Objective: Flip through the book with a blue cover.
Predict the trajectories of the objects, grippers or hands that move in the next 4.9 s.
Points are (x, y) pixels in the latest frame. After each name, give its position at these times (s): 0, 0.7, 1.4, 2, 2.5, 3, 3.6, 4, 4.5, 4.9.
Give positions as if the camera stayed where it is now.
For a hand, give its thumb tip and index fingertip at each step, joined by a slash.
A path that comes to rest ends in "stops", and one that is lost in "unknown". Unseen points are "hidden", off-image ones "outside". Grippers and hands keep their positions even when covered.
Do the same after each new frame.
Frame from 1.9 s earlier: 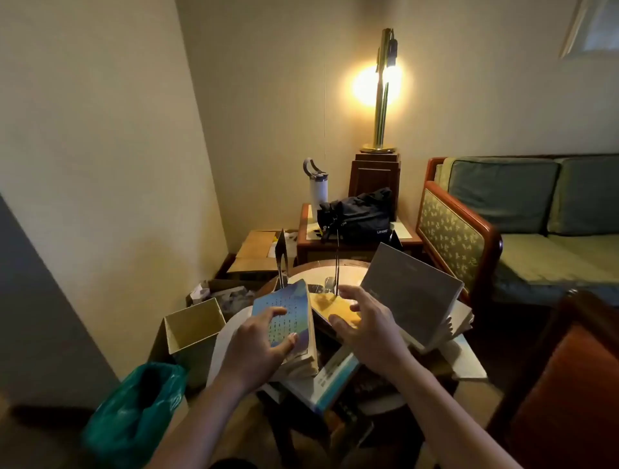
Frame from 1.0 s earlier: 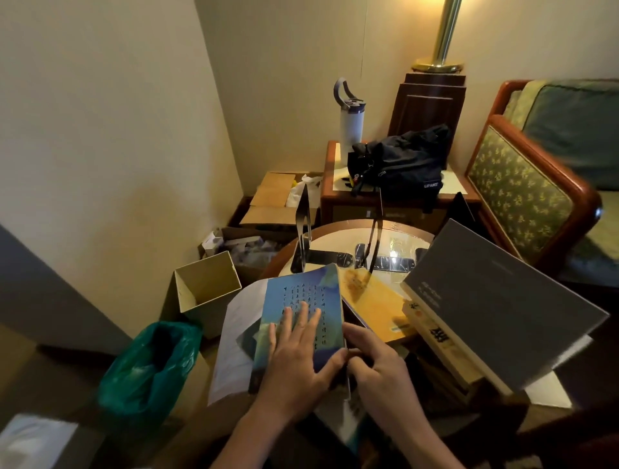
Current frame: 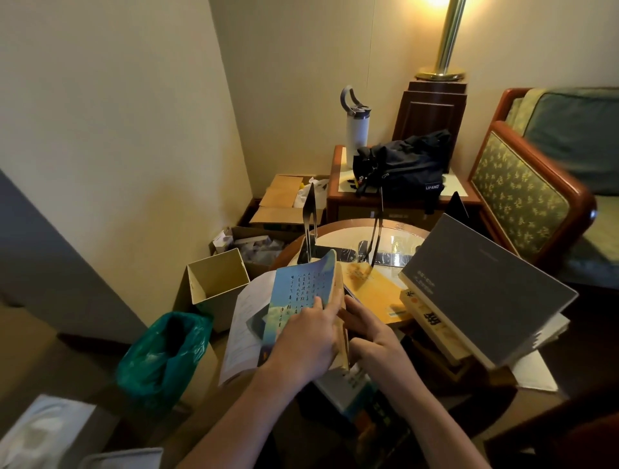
blue-covered book: (304, 311) (284, 312) (282, 316) (280, 314) (275, 314) (277, 316) (276, 316) (274, 316) (273, 315) (278, 312)
left hand: (337, 314)/(345, 277) (260, 331)/(256, 294) (249, 327)/(243, 291) (249, 324)/(244, 290) (247, 324)/(241, 289) (247, 323)/(242, 287) (252, 322)/(239, 279) (237, 310)/(239, 276) (239, 321)/(250, 293) (258, 326)/(240, 284)
right hand: (342, 347)/(342, 293) (315, 346)/(327, 308) (290, 377)/(290, 328) (301, 374)/(304, 316) (300, 375)/(296, 325) (311, 347)/(314, 313) (277, 334)/(289, 294) (235, 352)/(255, 302) (229, 368)/(243, 313) (276, 352)/(291, 308)

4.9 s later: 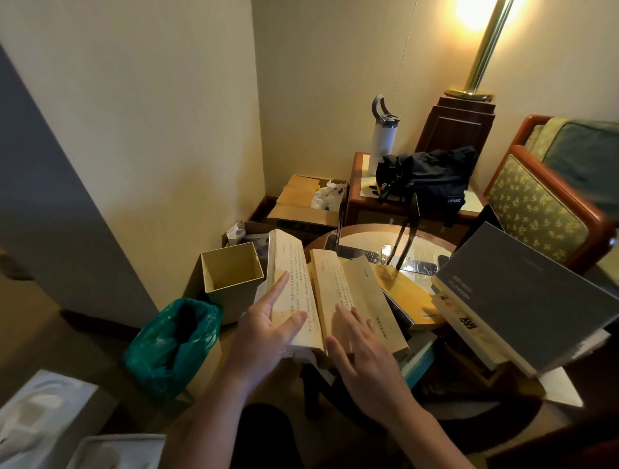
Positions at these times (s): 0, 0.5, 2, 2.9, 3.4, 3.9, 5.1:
blue-covered book: (327, 300) (323, 298) (328, 300) (333, 300) (329, 299) (320, 300) (316, 309)
left hand: (306, 311)/(290, 269) (292, 314)/(271, 262) (300, 315)/(279, 259) (289, 295)/(283, 259) (290, 315)/(282, 262) (278, 315)/(271, 267) (285, 308)/(243, 241)
right hand: (325, 338)/(336, 298) (314, 332)/(314, 297) (340, 357)/(353, 299) (308, 349)/(307, 303) (304, 329)/(297, 296) (278, 267)/(277, 246) (296, 306)/(294, 280)

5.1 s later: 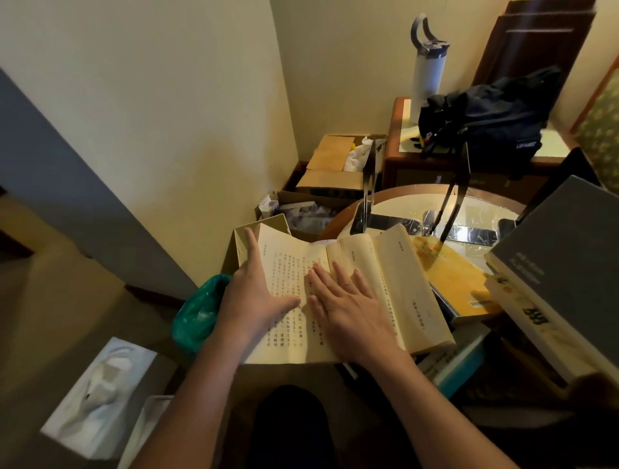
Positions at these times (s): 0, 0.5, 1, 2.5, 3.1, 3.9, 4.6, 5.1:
blue-covered book: (334, 298) (337, 294) (340, 293) stops
left hand: (298, 296)/(245, 225) (295, 334)/(263, 267) (302, 324)/(278, 273) (291, 309)/(273, 257) (303, 239)/(272, 192) (297, 339)/(254, 262) (302, 322)/(277, 270) (306, 320)/(283, 266)
right hand: (309, 296)/(308, 264) (315, 299)/(315, 266) (351, 350)/(374, 279) (316, 309)/(315, 273) (318, 310)/(315, 275) (315, 314)/(316, 276) (351, 352)/(369, 285) (356, 354)/(379, 288)

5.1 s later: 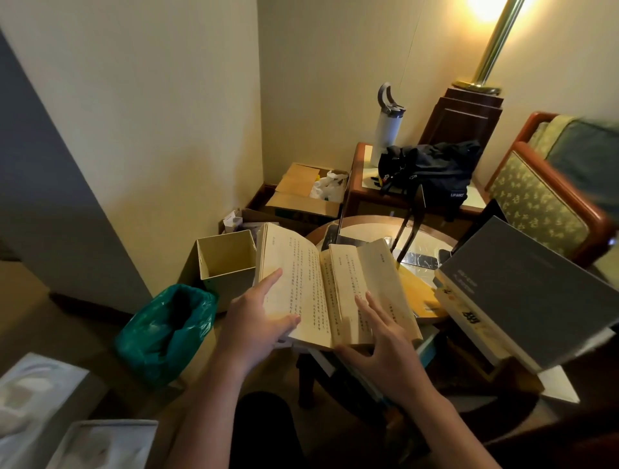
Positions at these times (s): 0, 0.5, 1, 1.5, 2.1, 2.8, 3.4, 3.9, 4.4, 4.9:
blue-covered book: (331, 290) (332, 290) (327, 286) (330, 288) (331, 290) (332, 293) (333, 295) (332, 292) (336, 301) (359, 316)
left hand: (297, 315)/(277, 266) (296, 318)/(270, 260) (297, 314)/(266, 251) (284, 271)/(271, 240) (295, 310)/(275, 255) (294, 243)/(277, 199) (290, 323)/(265, 253) (294, 273)/(271, 218) (298, 319)/(275, 245) (337, 336)/(317, 254)
right hand: (338, 347)/(359, 290) (351, 327)/(365, 286) (370, 299)/(386, 265) (277, 316)/(291, 271) (313, 303)/(309, 276) (322, 298)/(314, 271) (319, 298)/(315, 271) (322, 302)/(312, 275) (340, 307)/(339, 280) (419, 316)/(421, 279)

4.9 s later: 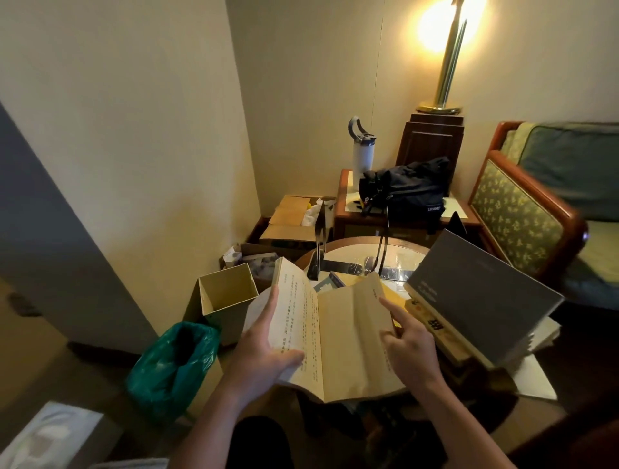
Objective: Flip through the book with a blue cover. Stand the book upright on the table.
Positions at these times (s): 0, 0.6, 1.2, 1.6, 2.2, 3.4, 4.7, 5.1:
blue-covered book: (324, 334) (344, 326) (371, 320) (372, 321) (357, 260) (352, 228) (326, 236) (327, 236)
left hand: (303, 354)/(278, 282) (343, 341)/(312, 289) (380, 338)/(367, 305) (345, 282)/(330, 246) (355, 244)/(320, 197) (322, 203)/(321, 193) (319, 212)/(318, 204) (323, 211)/(319, 205)
right hand: (382, 328)/(382, 294) (382, 309)/(388, 273) (398, 330)/(400, 291) (408, 321)/(406, 278) (368, 242)/(387, 209) (374, 204)/(385, 174) (323, 209)/(326, 200) (326, 208)/(331, 199)

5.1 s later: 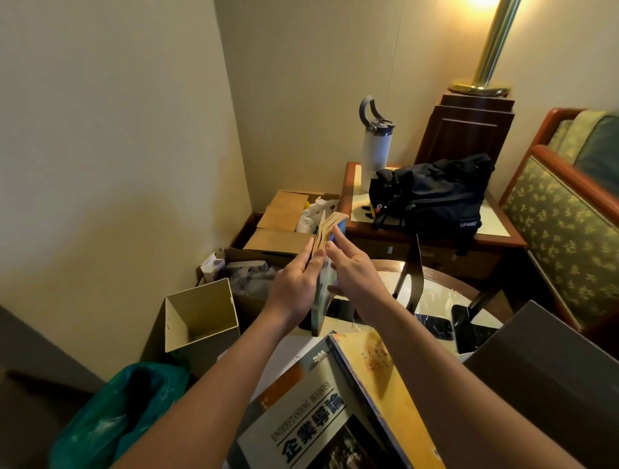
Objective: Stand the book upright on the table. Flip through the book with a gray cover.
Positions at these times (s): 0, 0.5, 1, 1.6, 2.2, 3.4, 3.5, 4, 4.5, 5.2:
blue-covered book: (326, 273) (327, 272) (326, 273) (341, 264) (338, 277) stops
gray-covered book: (553, 379) (553, 379) (553, 379) (553, 379) (553, 379) (511, 391) (515, 393) (494, 387) (350, 384) (314, 415)
left hand: (321, 247)/(315, 232) (320, 252)/(322, 238) (319, 252)/(318, 228) (345, 267)/(330, 234) (452, 387)/(415, 319) (569, 466)/(505, 406) outside/(506, 410) outside/(480, 401) outside/(320, 415) outside/(304, 429)
right hand: (325, 240)/(333, 222) (327, 241)/(330, 227) (327, 240)/(333, 226) (362, 257)/(377, 245) (483, 348)/(490, 299) outside outside outside/(618, 432) outside/(391, 427) outside/(313, 410)

